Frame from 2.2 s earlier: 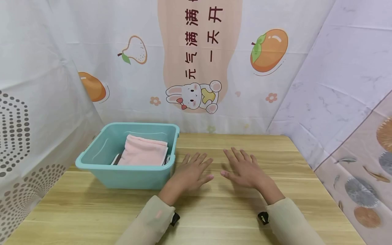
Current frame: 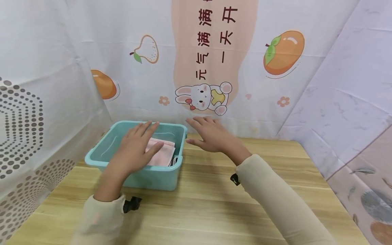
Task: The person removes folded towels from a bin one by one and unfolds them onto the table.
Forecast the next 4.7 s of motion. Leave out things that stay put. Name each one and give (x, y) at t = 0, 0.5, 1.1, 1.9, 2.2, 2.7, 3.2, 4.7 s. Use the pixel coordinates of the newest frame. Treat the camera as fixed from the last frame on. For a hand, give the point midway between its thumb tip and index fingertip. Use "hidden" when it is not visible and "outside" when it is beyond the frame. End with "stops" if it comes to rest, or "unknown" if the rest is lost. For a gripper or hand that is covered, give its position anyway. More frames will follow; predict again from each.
pink towel: (162, 154) (162, 154) (162, 154) (162, 154) (162, 154) (162, 154) (142, 150) (140, 150)
left hand: (158, 134) (126, 133) (99, 139) (89, 149) stops
right hand: (184, 131) (162, 132) (150, 136) (147, 141) (146, 142) (148, 147) (149, 148) (154, 149)

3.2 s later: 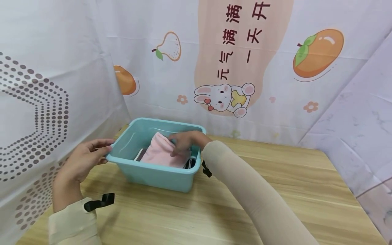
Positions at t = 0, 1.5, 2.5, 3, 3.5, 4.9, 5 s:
pink towel: (164, 152) (162, 152) (168, 147) (188, 128) (225, 115) (285, 189) (285, 194)
right hand: (166, 147) (172, 149) (171, 132) (192, 109) (230, 92) (289, 170) (291, 174)

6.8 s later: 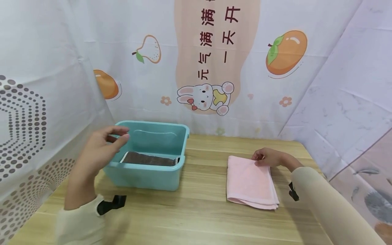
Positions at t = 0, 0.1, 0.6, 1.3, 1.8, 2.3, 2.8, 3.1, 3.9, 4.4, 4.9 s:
pink towel: (251, 182) (251, 182) (251, 182) (251, 182) (252, 182) (253, 182) (252, 181) (252, 181) (266, 182) stops
left hand: (125, 134) (136, 133) (185, 136) (234, 161) (241, 173) (244, 190) (244, 192) (245, 192) (260, 194) stops
right hand: (254, 164) (254, 164) (255, 164) (256, 165) (257, 165) (256, 165) (257, 168) (260, 178) (275, 179) (280, 163) (280, 168)

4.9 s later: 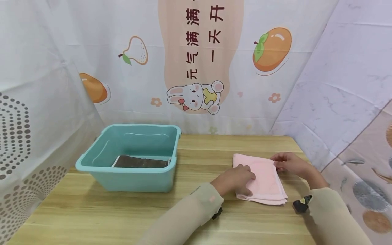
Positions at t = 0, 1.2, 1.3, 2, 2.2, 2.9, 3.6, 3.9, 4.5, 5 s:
left hand: (253, 190) (260, 171) (262, 167) (268, 163) (268, 165) (267, 162) (247, 159) (237, 163) (237, 173) (245, 190)

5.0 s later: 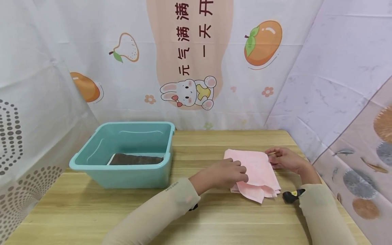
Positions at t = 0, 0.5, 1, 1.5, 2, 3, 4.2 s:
pink towel: (252, 174) (252, 174) (252, 174) (248, 173) (233, 171) stops
left hand: (238, 184) (236, 183) (233, 182) (216, 166) (193, 159) (206, 169) (202, 191)

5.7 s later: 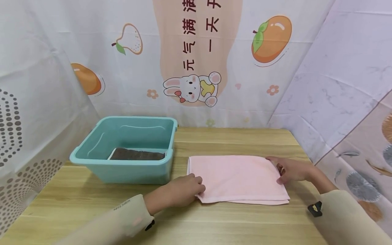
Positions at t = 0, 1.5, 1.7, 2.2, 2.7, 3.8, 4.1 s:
pink towel: (237, 179) (235, 179) (235, 179) (236, 179) (235, 172) (233, 163) (233, 161)
left hand: (197, 197) (194, 193) (194, 191) (198, 160) (201, 142) (196, 125) (197, 124)
right hand: (272, 173) (283, 197) (281, 193) (282, 166) (278, 148) (267, 126) (264, 123)

